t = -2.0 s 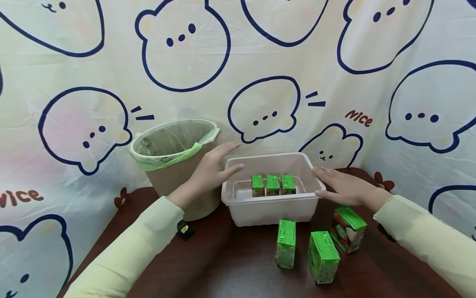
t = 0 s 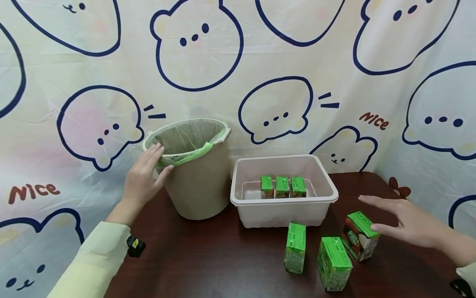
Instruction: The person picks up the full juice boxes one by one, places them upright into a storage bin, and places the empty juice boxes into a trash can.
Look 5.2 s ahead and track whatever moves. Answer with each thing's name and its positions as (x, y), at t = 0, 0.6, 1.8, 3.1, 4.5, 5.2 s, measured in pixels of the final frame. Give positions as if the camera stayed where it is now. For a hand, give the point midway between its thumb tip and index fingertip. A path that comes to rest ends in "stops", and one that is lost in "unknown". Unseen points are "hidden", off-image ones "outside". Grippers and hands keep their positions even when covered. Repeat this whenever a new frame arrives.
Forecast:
green and brown juice box: (360, 236) (360, 236) (360, 236) (365, 194) (276, 136) (228, 113)
right hand: (357, 212) (358, 229) (354, 226) (361, 184) (269, 126) (221, 104)

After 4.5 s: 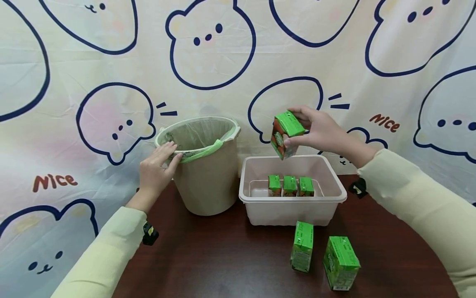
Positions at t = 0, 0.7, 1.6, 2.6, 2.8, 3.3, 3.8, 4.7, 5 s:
green and brown juice box: (286, 135) (240, 112) (205, 122) (202, 132) (202, 132) (205, 132) hidden hidden hidden
right hand: (280, 125) (233, 103) (195, 112) (193, 130) (194, 132) (195, 132) (200, 128) (245, 125) (264, 134)

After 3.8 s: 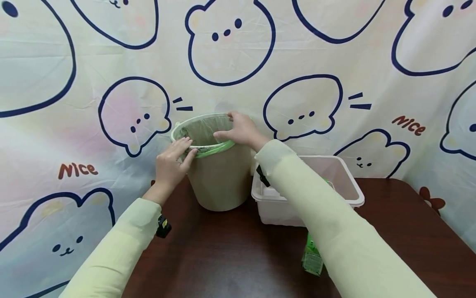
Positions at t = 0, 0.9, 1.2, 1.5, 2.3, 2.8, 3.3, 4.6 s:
green juice box: (358, 269) (358, 269) (358, 269) (358, 269) (358, 269) (358, 269) (359, 262) (280, 136)
right hand: (216, 124) (262, 123) (282, 132) (292, 149) (340, 225) (348, 255) (350, 251) (277, 128)

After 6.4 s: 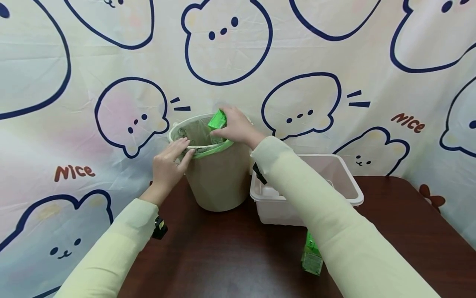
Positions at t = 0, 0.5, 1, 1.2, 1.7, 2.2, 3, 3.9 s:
green juice box: (312, 255) (312, 255) (312, 255) (312, 255) (312, 255) (312, 255) (312, 255) (310, 244)
right hand: (209, 123) (215, 118) (235, 134) (248, 149) (278, 180) (306, 221) (310, 238) (303, 232)

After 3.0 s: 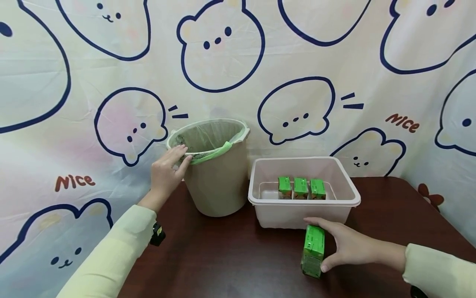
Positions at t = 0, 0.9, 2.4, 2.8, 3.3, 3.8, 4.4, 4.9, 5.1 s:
green juice box: (312, 251) (306, 245) (226, 139) (215, 123) (207, 129) (204, 133) (203, 135) hidden hidden
right hand: (307, 239) (300, 234) (225, 132) (212, 115) (202, 121) (198, 127) (197, 131) (200, 129) (206, 127)

